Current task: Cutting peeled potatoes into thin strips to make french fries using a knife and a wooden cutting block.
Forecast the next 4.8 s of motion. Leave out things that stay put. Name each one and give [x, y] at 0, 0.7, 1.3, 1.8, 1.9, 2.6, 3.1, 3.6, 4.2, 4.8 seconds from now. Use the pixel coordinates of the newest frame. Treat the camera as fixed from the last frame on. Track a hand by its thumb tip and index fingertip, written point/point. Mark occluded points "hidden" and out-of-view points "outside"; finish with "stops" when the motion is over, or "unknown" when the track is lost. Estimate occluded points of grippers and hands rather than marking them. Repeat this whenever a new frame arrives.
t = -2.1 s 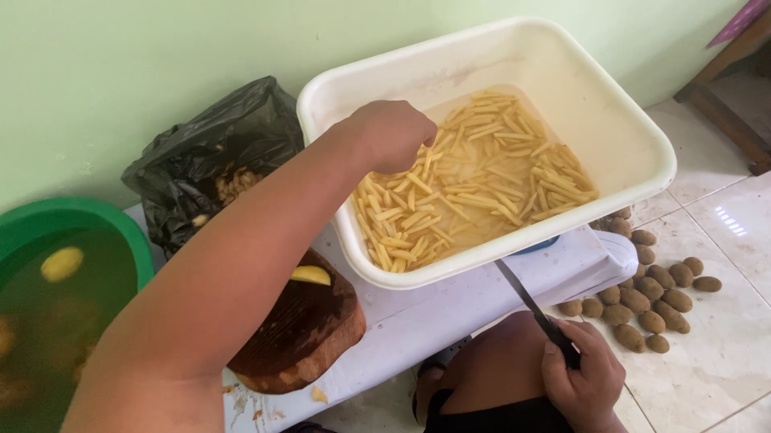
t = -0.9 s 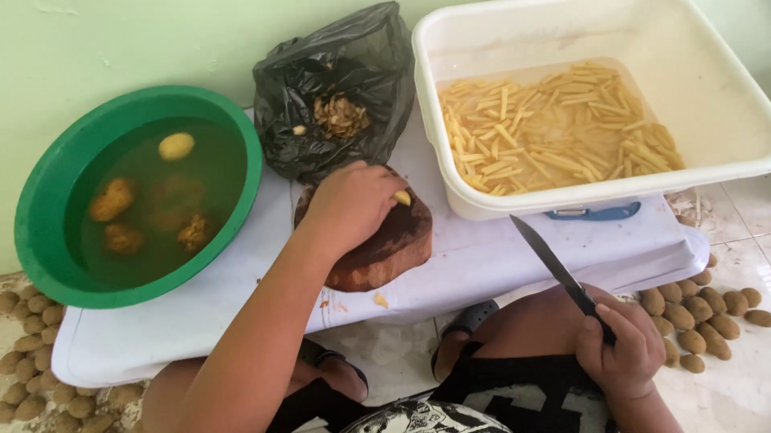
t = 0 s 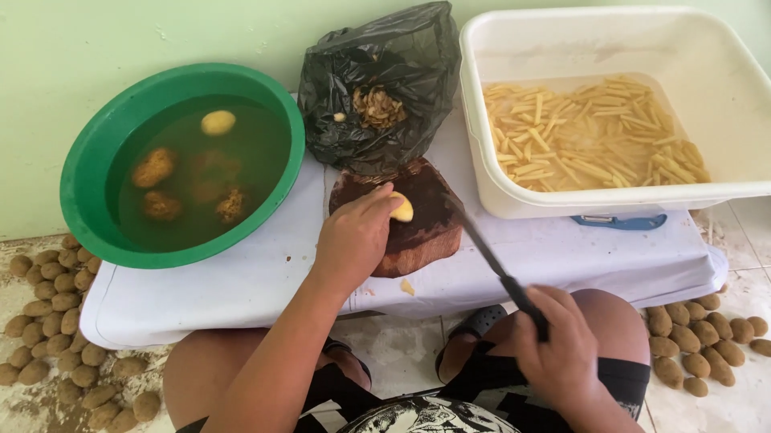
black-handled kitchen knife: [496, 267] [426, 240] [424, 243] [428, 241] [428, 239] [425, 241] [423, 244] [423, 244] [422, 247] [429, 229]
right hand: [523, 317]/[528, 291] [453, 299]/[439, 243] [447, 301]/[435, 244] [458, 299]/[447, 247] [456, 299]/[446, 246] [447, 305]/[438, 249] [449, 306]/[437, 251] [449, 303]/[438, 249] [447, 305]/[436, 253] [454, 285]/[449, 236]

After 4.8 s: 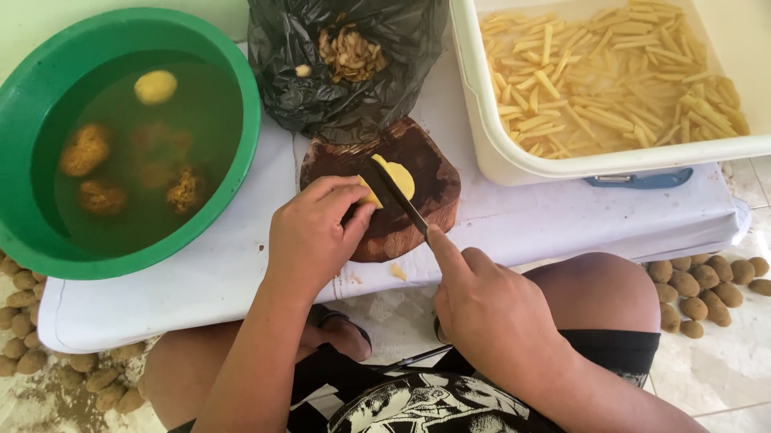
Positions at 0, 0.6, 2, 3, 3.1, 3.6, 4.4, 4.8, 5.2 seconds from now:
black-handled kitchen knife: [417, 220] [406, 235] [401, 235] [435, 235] [440, 230] [430, 225] [421, 233] stops
peeled potato chunk: [369, 194] [368, 191] [364, 191] [387, 205] [378, 200] [377, 188] [389, 192] stops
left hand: [365, 208]/[365, 195] [361, 208]/[359, 194] [358, 205]/[358, 195] [374, 204]/[389, 188] [368, 193]/[377, 180] [363, 186]/[373, 175] [386, 210]/[383, 194] stops
right hand: [449, 284]/[441, 228] [441, 306]/[425, 243] [434, 302]/[417, 241] [472, 306]/[449, 254] [482, 303]/[458, 248] [463, 280]/[451, 234] [450, 296]/[438, 242] [447, 305]/[442, 253] [445, 302]/[435, 238]

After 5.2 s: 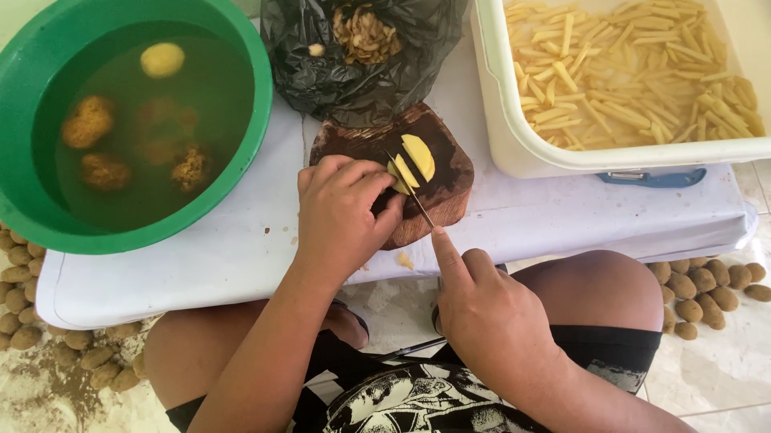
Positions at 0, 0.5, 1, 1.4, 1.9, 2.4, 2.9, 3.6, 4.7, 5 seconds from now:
black-handled kitchen knife: [428, 220] [431, 212] [424, 220] [435, 217] [411, 225] [413, 219] [407, 224] [400, 230] stops
peeled potato chunk: [399, 178] [397, 180] [392, 183] [375, 185] [372, 186] stops
left hand: [397, 197]/[394, 179] [393, 194]/[394, 182] [392, 193]/[391, 181] [384, 201]/[375, 177] [374, 197]/[366, 188] [371, 198]/[368, 187] [367, 198]/[364, 182] [361, 198]/[358, 190] stops
right hand: [453, 292]/[445, 228] [458, 279]/[450, 225] [450, 293]/[439, 229] [469, 282]/[453, 227] [442, 287]/[429, 232] [441, 277]/[436, 228] [438, 284]/[429, 233] [429, 296]/[420, 240] stops

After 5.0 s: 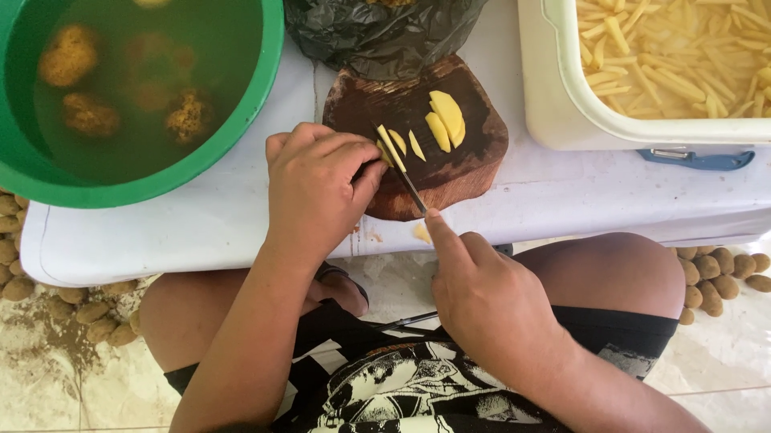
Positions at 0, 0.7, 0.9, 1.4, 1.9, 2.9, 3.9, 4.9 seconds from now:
black-handled kitchen knife: [419, 202] [449, 196] [454, 202] [490, 181] [516, 175] [492, 198] [411, 193] [408, 194]
peeled potato chunk: [385, 152] [387, 149] [415, 167] [398, 159] [391, 161] [405, 120] [374, 156] [380, 150]
left hand: [378, 161]/[378, 154] [380, 162]/[377, 133] [397, 167]/[419, 145] [382, 161]/[393, 150] [375, 159]/[399, 147] [387, 129]/[387, 118] [372, 170]/[368, 153] [376, 167]/[374, 154]
right hand: [449, 271]/[439, 212] [484, 270]/[463, 217] [490, 273]/[467, 224] [528, 251]/[506, 201] [558, 248]/[536, 201] [534, 266]/[522, 209] [439, 261]/[433, 204] [439, 272]/[427, 202]

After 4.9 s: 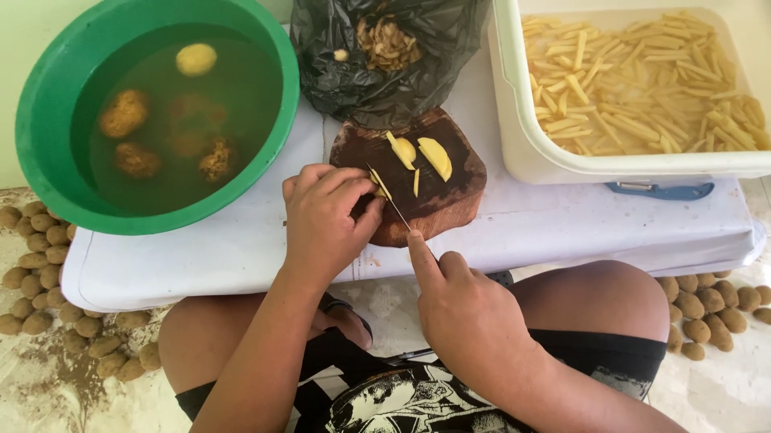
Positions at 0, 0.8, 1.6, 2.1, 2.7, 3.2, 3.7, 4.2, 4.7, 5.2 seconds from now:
black-handled kitchen knife: [405, 223] [403, 219] [403, 220] [409, 220] [404, 221] [414, 220] [437, 225] [486, 206] [511, 212] [519, 208]
peeled potato chunk: [379, 185] [379, 188] [379, 190] [375, 189] [374, 185] [374, 191] [399, 192] [385, 200] hidden hidden
left hand: [377, 200]/[374, 189] [378, 205]/[374, 190] [377, 205]/[375, 191] [374, 198]/[374, 191] [373, 198]/[372, 191] [373, 199]/[374, 193] [392, 195]/[403, 169] [381, 203]/[392, 192] [413, 168]/[438, 146] [427, 153]/[441, 140]
right hand: [435, 293]/[421, 229] [433, 294]/[422, 230] [435, 293]/[422, 231] [436, 288]/[431, 229] [437, 291]/[423, 229] [448, 274]/[438, 222] [475, 282]/[440, 236] [529, 269]/[505, 230] [543, 275]/[528, 235] [550, 279]/[539, 231]

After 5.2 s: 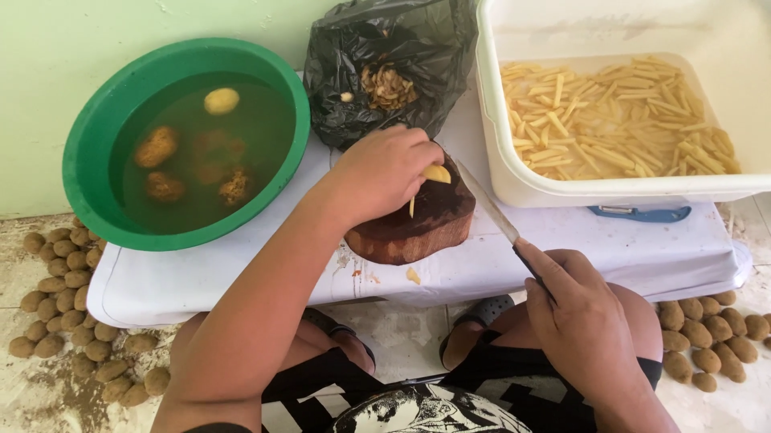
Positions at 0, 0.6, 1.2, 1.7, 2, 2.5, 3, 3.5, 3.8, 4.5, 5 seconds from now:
black-handled kitchen knife: [502, 224] [460, 247] [441, 234] [441, 223] [448, 225] [443, 232] [423, 230] [426, 236] [425, 232] [427, 229] [422, 235]
stacked half-moon potato slices: [436, 174] [371, 190] [360, 192] [360, 188] [359, 184] [390, 196] [399, 208] [400, 204] [397, 203] stops
small bunch of cut potato strips: [401, 176] [401, 176] [403, 178] [416, 171] stops
left hand: [420, 176]/[432, 164] [362, 204]/[357, 194] [355, 204]/[350, 193] [354, 202]/[353, 188] [352, 198]/[351, 184] [391, 200]/[379, 200] [398, 222]/[393, 207] [397, 216]/[394, 203] [396, 216]/[393, 202] [392, 214]/[391, 204] [391, 212]/[389, 206]
right hand: [533, 289]/[521, 245] [494, 301]/[481, 257] [478, 279]/[460, 240] [471, 268]/[459, 228] [479, 272]/[467, 231] [474, 284]/[465, 243] [456, 289]/[448, 247] [452, 290]/[439, 244] [453, 287]/[443, 245] [455, 279]/[446, 240] [452, 286]/[439, 244]

